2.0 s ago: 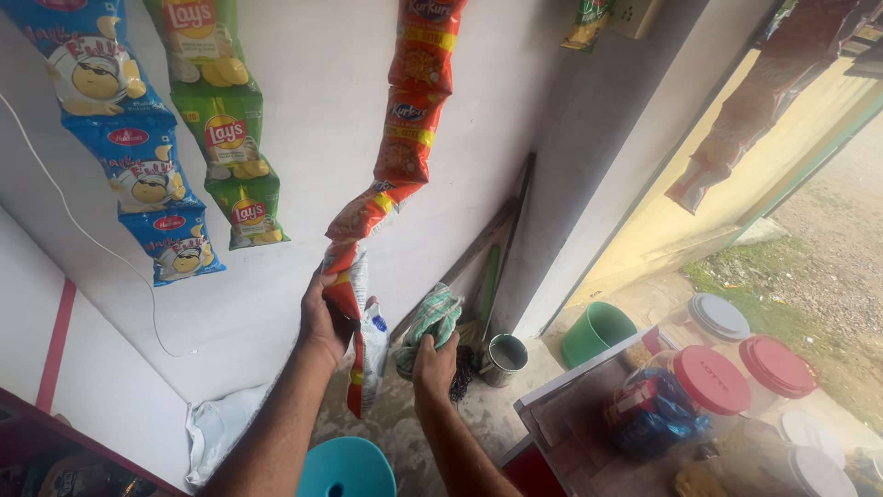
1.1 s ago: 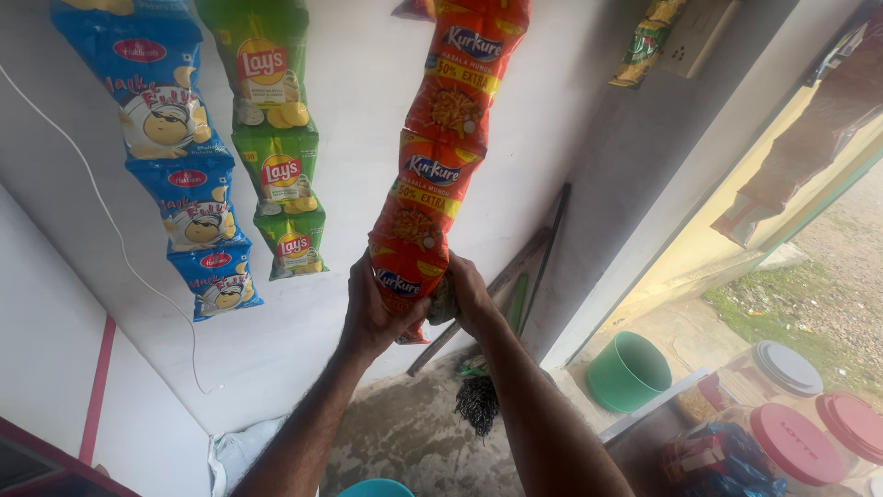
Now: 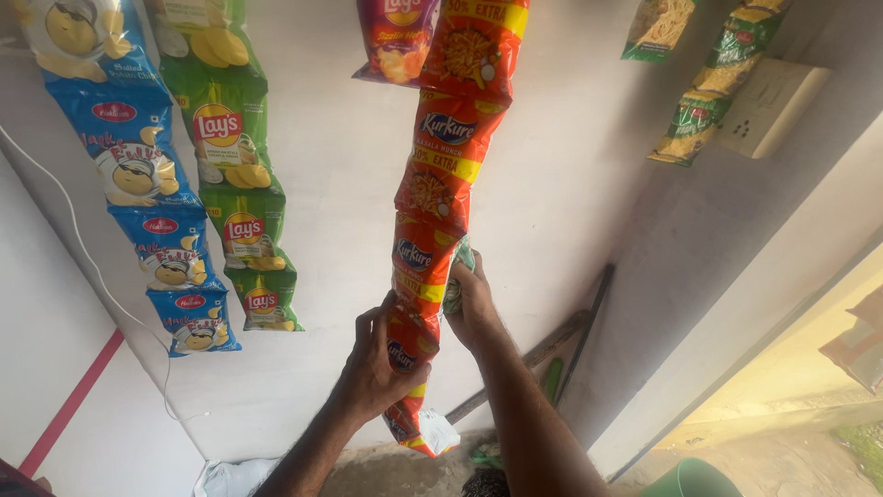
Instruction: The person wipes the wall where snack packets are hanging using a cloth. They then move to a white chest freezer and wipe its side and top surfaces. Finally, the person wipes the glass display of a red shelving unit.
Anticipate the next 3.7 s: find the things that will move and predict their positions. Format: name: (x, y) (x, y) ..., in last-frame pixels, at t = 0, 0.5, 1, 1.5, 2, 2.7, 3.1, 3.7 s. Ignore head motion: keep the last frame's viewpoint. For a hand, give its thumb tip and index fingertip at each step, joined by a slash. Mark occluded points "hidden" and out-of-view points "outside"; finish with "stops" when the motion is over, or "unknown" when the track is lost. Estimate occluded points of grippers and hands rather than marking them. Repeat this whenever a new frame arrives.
green striped cloth: (459, 273) (493, 221) outside (553, 63) outside outside outside outside
orange Kurkure packet strip: (435, 214) (462, 148) (495, 105) (499, 80) (443, 17) outside outside (487, 20)
left hand: (429, 366)/(390, 294) (499, 174)/(456, 80) (507, 183)/(472, 94) (492, 168)/(459, 88) outside outside outside outside
right hand: (451, 267)/(447, 244) (487, 207)/(475, 179) outside (548, 64)/(522, 55) outside outside outside outside

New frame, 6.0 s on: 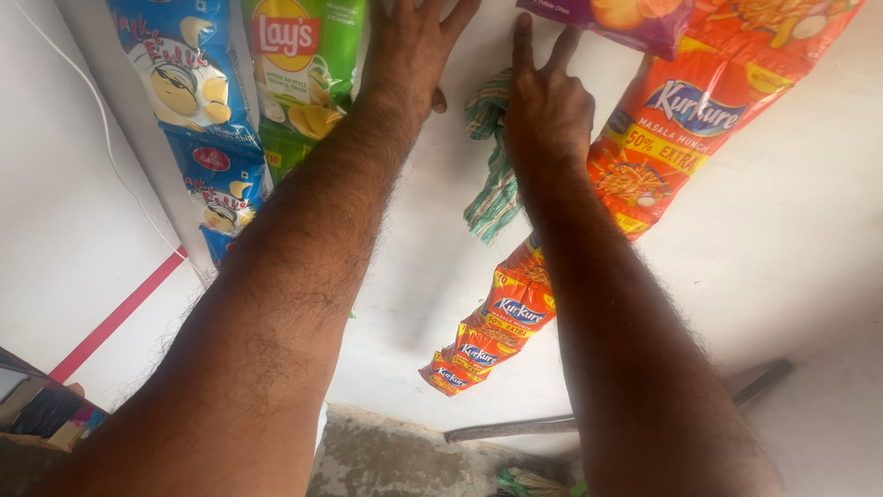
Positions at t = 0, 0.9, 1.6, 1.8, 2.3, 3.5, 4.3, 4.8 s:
green striped cloth: (493, 152) (494, 169) (492, 173) (489, 173) (491, 174) hidden hidden hidden
right hand: (524, 108)/(534, 12) (526, 113)/(537, 11) (518, 126)/(532, 11) (530, 120)/(533, 10) (531, 106)/(534, 3) unknown

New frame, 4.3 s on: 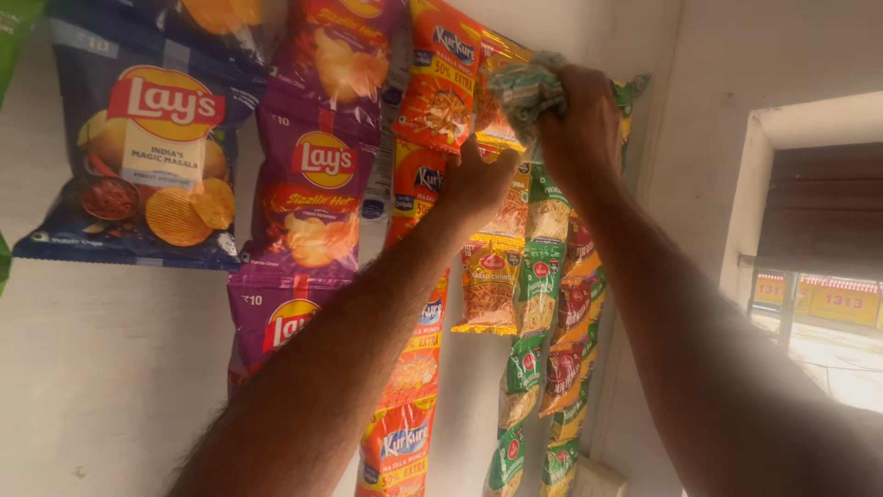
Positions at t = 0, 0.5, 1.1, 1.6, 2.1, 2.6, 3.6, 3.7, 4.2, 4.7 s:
green striped cloth: (524, 91) (508, 44) (490, 50) (504, 175) (501, 185) (496, 255) (594, 163) (587, 146) (545, 130) (546, 100)
yellow Farali Chiwda packet strip: (499, 214) (500, 208) (497, 207) (503, 221) (514, 189) (506, 180) stops
green Panchratan Mix packet strip: (538, 290) (538, 290) (538, 290) (538, 290) (538, 290) (538, 290) (544, 250) (542, 250) (517, 245) (530, 246)
left hand: (513, 156)/(468, 134) (497, 152)/(481, 117) (492, 170)/(483, 118) (493, 156)/(495, 137) (503, 171)/(527, 176) (489, 197)/(515, 214) (559, 174)/(532, 145) (553, 163)/(530, 151) (545, 169)/(537, 152) (531, 179)/(519, 158)
right hand: (548, 105)/(546, 64) (504, 70)/(522, 55) (505, 65)/(510, 29) (507, 195)/(516, 169) (504, 204)/(524, 169) (494, 277)/(500, 242) (613, 158)/(617, 142) (602, 147)/(612, 132) (547, 147)/(556, 127) (555, 90)/(561, 77)

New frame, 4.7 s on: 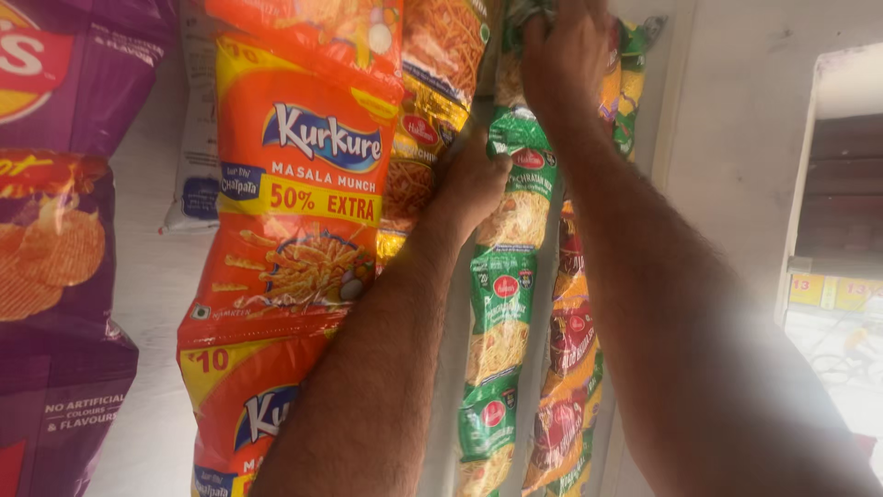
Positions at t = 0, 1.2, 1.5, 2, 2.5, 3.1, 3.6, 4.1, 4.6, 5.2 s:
green striped cloth: (520, 39) (466, 305) (547, 311) (528, 404) (557, 469) outside outside outside (618, 435) (601, 168)
green Panchratan Mix packet strip: (508, 255) (470, 314) (490, 347) (517, 353) (524, 394) (502, 403) (502, 402) (483, 395) (503, 195) (503, 195)
maroon and orange Aloo Bhujia packet strip: (570, 290) (570, 290) (570, 290) (570, 290) (570, 290) (570, 290) (570, 290) (570, 290) (570, 290) (580, 267)
left hand: (503, 159)/(484, 130) (494, 202)/(468, 186) (502, 292)/(503, 292) (501, 314)/(542, 327) (520, 443)/(551, 440) outside outside outside outside (574, 280)/(539, 217)
right hand: (533, 20)/outside (474, 331)/(479, 272) (549, 328)/(560, 308) (534, 427)/(536, 407) outside/(547, 460) outside outside outside (625, 461)/(646, 444) (624, 175)/(654, 149)

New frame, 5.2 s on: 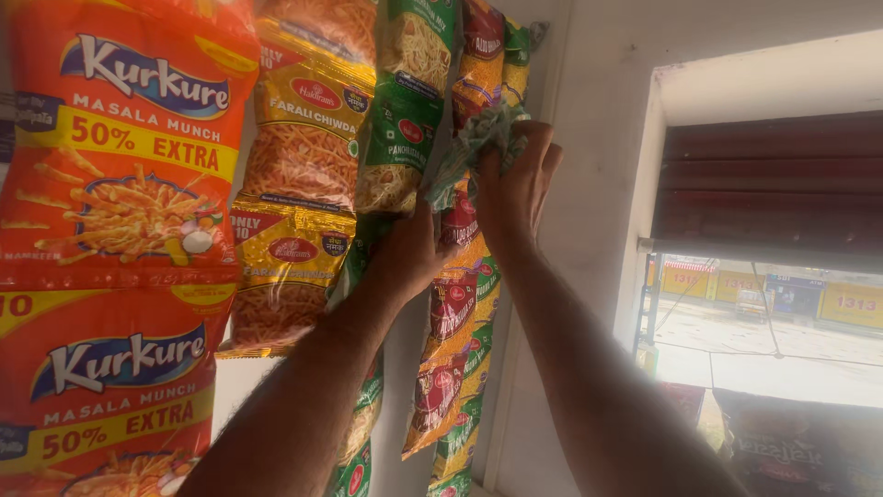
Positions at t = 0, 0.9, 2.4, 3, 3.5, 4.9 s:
green striped cloth: (476, 145) (456, 43) (478, 203) (472, 193) (413, 370) (516, 279)
maroon and orange Aloo Bhujia packet strip: (459, 235) (448, 220) (452, 232) (456, 241) (461, 235) (467, 215)
left hand: (459, 250)/(430, 191) (426, 266)/(430, 223) (421, 285)/(429, 245) (433, 287)/(432, 245) (426, 288)/(424, 259) (491, 286)/(463, 264)
right hand: (495, 152)/(519, 130) (458, 33)/(470, 2) (487, 220)/(497, 189) (487, 206)/(490, 166) (429, 382)/(442, 333) (516, 286)/(527, 269)

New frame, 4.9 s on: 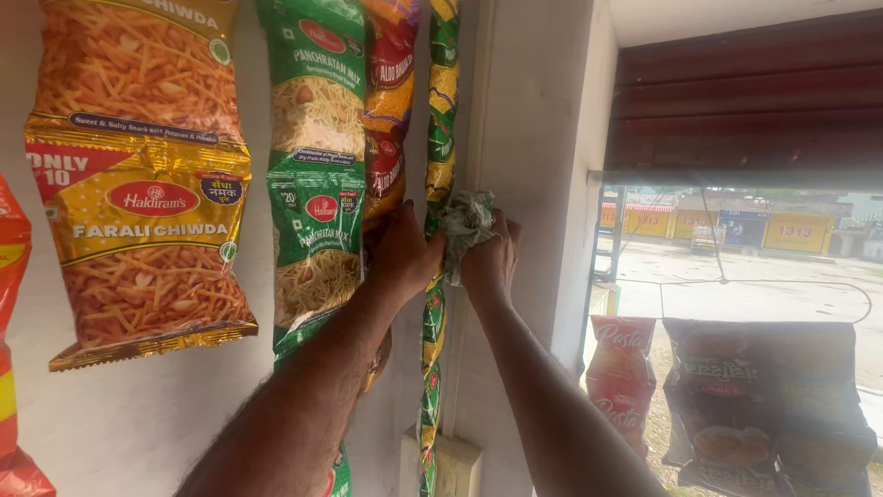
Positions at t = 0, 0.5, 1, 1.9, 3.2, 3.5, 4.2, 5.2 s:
green striped cloth: (466, 224) (424, 207) outside (433, 302) (430, 495) outside (596, 232) (528, 441)
green and yellow Moong Dal packet strip: (437, 235) (412, 229) (421, 192) (432, 223) (423, 394) (425, 388) (382, 321) (394, 365)
left hand: (439, 233)/(408, 209) (404, 201)/(401, 200) (398, 214)/(402, 215) (410, 209)/(411, 217) (411, 456)/(430, 458) (402, 496)/(432, 486) (346, 493)/(348, 495) outside
right hand: (467, 232)/(479, 212) (429, 225)/(440, 194) outside (441, 290)/(453, 275) outside/(429, 474) outside (577, 316)/(593, 294) (513, 428)/(515, 419)

